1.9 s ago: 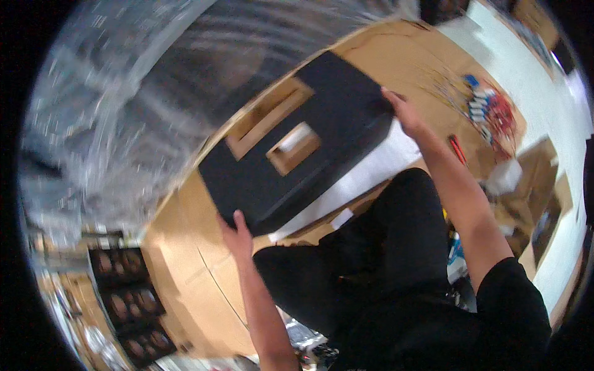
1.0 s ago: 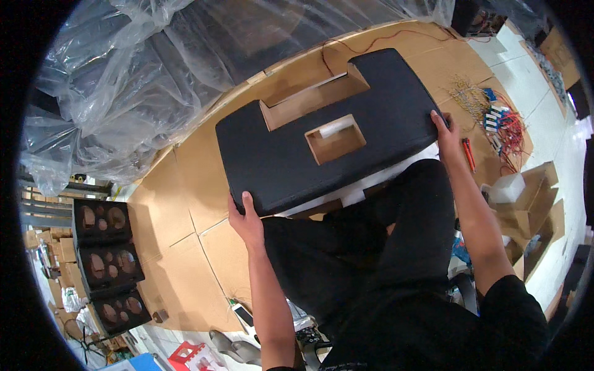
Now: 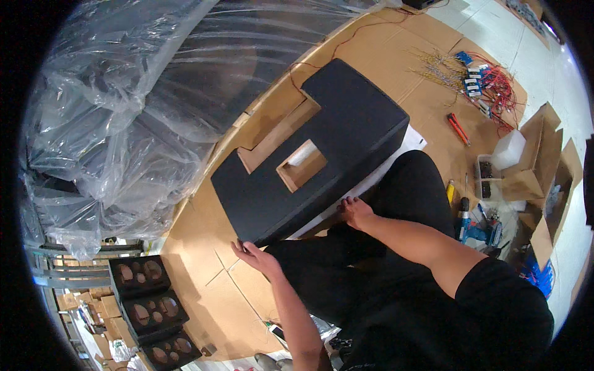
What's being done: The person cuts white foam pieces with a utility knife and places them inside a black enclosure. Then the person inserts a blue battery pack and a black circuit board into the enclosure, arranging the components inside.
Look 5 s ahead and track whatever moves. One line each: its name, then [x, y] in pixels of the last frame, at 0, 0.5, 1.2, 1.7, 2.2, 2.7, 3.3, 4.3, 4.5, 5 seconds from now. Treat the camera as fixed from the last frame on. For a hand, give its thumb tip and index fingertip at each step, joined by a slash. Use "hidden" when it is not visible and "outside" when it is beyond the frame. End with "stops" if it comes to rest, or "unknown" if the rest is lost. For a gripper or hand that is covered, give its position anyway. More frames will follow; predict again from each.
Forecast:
small white foam block: [347, 201] [338, 257] [476, 213] [481, 217] stops
white foam square: hidden hidden hidden hidden hidden hidden hidden [539, 203] [542, 210] [545, 191]
left hand: [245, 244]/[233, 241] [326, 265]/[318, 254] [364, 233]/[358, 225] [354, 231]/[349, 222] [357, 232]/[352, 223] [337, 231]/[329, 221] [358, 232]/[346, 224] [349, 235]/[339, 228] [357, 235]/[350, 227] [370, 229]/[366, 220]
right hand: [344, 216]/[341, 211] [344, 267]/[338, 246] [477, 221]/[483, 208] [503, 215]/[512, 203] [503, 209]/[517, 198] [511, 208]/[515, 211] [516, 221]/[521, 217] [537, 214]/[544, 199] [544, 217]/[554, 204] [551, 195]/[551, 176]

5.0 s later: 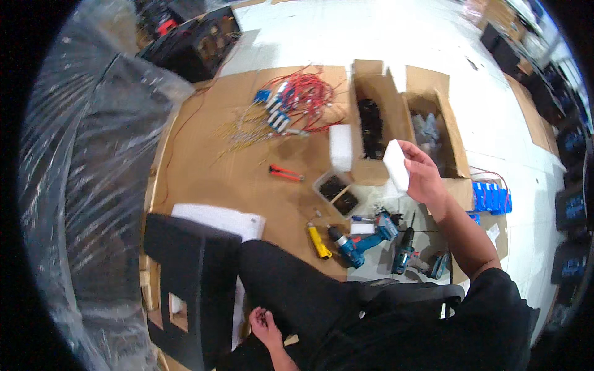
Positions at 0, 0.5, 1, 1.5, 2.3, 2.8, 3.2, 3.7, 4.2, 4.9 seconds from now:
white foam square: [396, 166] [295, 317] [281, 321] [258, 363] outside outside stops
yellow utility knife: [318, 241] [318, 241] [318, 241] [303, 214] outside outside [274, 370] outside outside [282, 367]
left hand: [268, 313]/[261, 308] [282, 323]/[293, 299] [280, 323]/[274, 317] [259, 364]/[253, 363] outside outside stops
right hand: [407, 164]/[395, 144] [300, 308]/[285, 299] [338, 240]/[339, 230] [317, 209]/[314, 203] outside/[276, 370] outside/[271, 368] outside/[270, 368] outside outside outside/[276, 365]

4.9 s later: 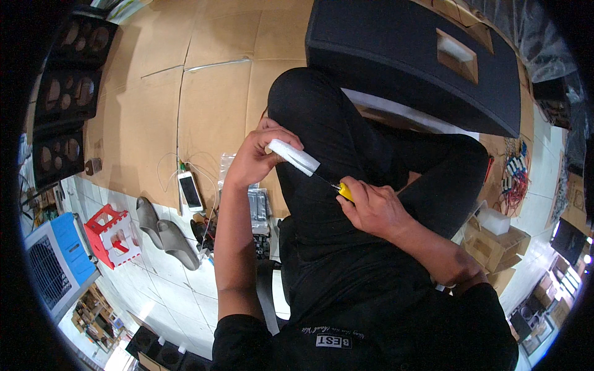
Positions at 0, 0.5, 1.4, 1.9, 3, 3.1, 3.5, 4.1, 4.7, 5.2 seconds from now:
yellow utility knife: [344, 190] [342, 190] [337, 181] [339, 184] [353, 191] [356, 194] [362, 211] [331, 191] [330, 190] [340, 198]
left hand: [294, 159]/[299, 148] [300, 174]/[304, 152] [301, 170]/[305, 151] [298, 169]/[304, 150] [295, 167]/[297, 147] [294, 167]/[294, 141] [302, 172]/[296, 152] [298, 161]/[289, 146] [295, 161]/[288, 149] [286, 168]/[284, 141]
right hand: [341, 200]/[347, 181] [339, 198]/[345, 180] [338, 192]/[344, 177] [339, 192]/[346, 179] [353, 200]/[359, 189] [356, 202]/[361, 190] [360, 226]/[372, 215] [332, 203]/[341, 192] [331, 201]/[340, 190] [342, 210]/[352, 200]

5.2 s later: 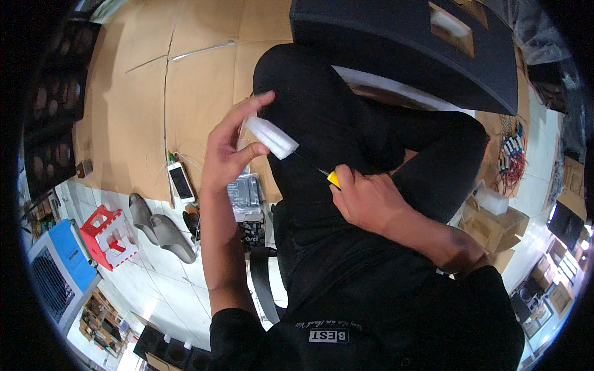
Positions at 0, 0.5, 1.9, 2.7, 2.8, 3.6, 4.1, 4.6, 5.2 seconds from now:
white foam square: [272, 137] [288, 143] [276, 122] [281, 125] [282, 126] [277, 132] [282, 134] [290, 146] [287, 134]
yellow utility knife: [333, 178] [339, 186] [323, 167] [328, 170] [330, 173] [331, 173] [331, 169] [339, 179] [320, 153]
left hand: [274, 149]/[271, 120] [278, 138]/[280, 128] [260, 115]/[255, 111] [263, 114]/[260, 114] [264, 114]/[261, 114] [261, 134]/[267, 115] [266, 146]/[280, 114] [274, 143]/[277, 128] [291, 153]/[288, 144]
right hand: [337, 191]/[346, 180] [346, 203]/[357, 192] [332, 190]/[346, 180] [339, 188]/[347, 179] [343, 191]/[351, 182] [337, 192]/[348, 181] [336, 186]/[347, 175] [343, 197]/[354, 184] [329, 165]/[336, 156]

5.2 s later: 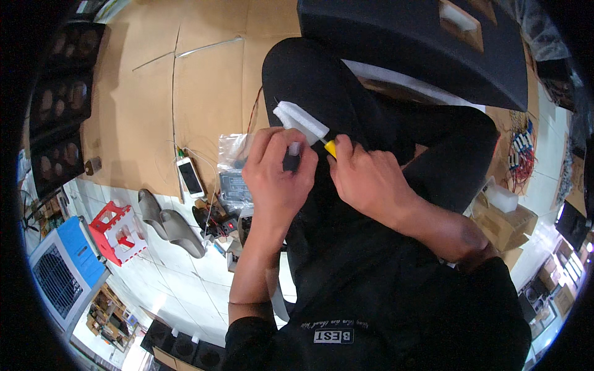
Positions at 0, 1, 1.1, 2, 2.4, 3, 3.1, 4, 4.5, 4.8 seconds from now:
white foam square: [297, 128] [299, 133] [300, 134] [284, 150] [364, 88] outside outside [404, 4] [398, 4] [398, 2]
yellow utility knife: [330, 147] [332, 147] [327, 142] [422, 156] [492, 182] [486, 174] stops
left hand: [301, 147]/[298, 137] [301, 150]/[298, 145] [302, 153]/[299, 147] [260, 161]/[254, 114] [352, 100]/[357, 98] [416, 10]/outside [416, 10]/outside outside [403, 0]/outside [401, 1]/outside
right hand: [340, 160]/[347, 150] [340, 160]/[345, 140] [334, 155]/[341, 138] [417, 165]/[428, 149] [485, 178]/[489, 179] [482, 173]/[481, 174] stops

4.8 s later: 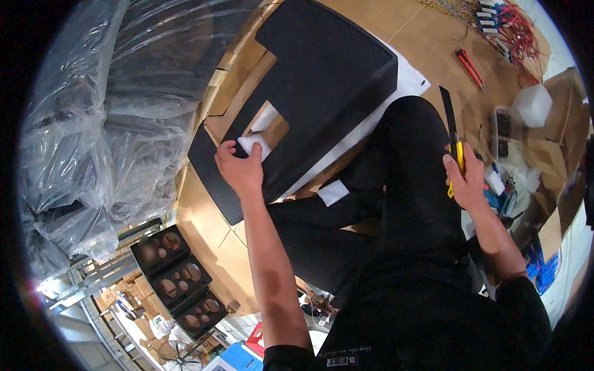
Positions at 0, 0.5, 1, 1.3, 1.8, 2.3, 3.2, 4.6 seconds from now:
white foam square: [254, 147] [259, 144] [272, 225] [293, 248] [315, 242] [333, 251] [338, 249] [310, 249]
yellow utility knife: [456, 153] [459, 149] [384, 216] [339, 236] [353, 237] [377, 234] [348, 226] [358, 250]
left hand: [254, 144]/[232, 143] [255, 140]/[241, 142] [259, 229]/[250, 221] [280, 249]/[275, 237] [309, 259]/[301, 241] [326, 261]/[314, 251] [336, 244]/[339, 236] [312, 257]/[305, 233]
right hand: [447, 155]/[453, 159] [449, 151]/[452, 152] [384, 224]/[379, 209] [329, 257]/[331, 240] [330, 253]/[338, 236] [356, 251]/[356, 229] [340, 245]/[343, 223] [358, 260]/[353, 235]

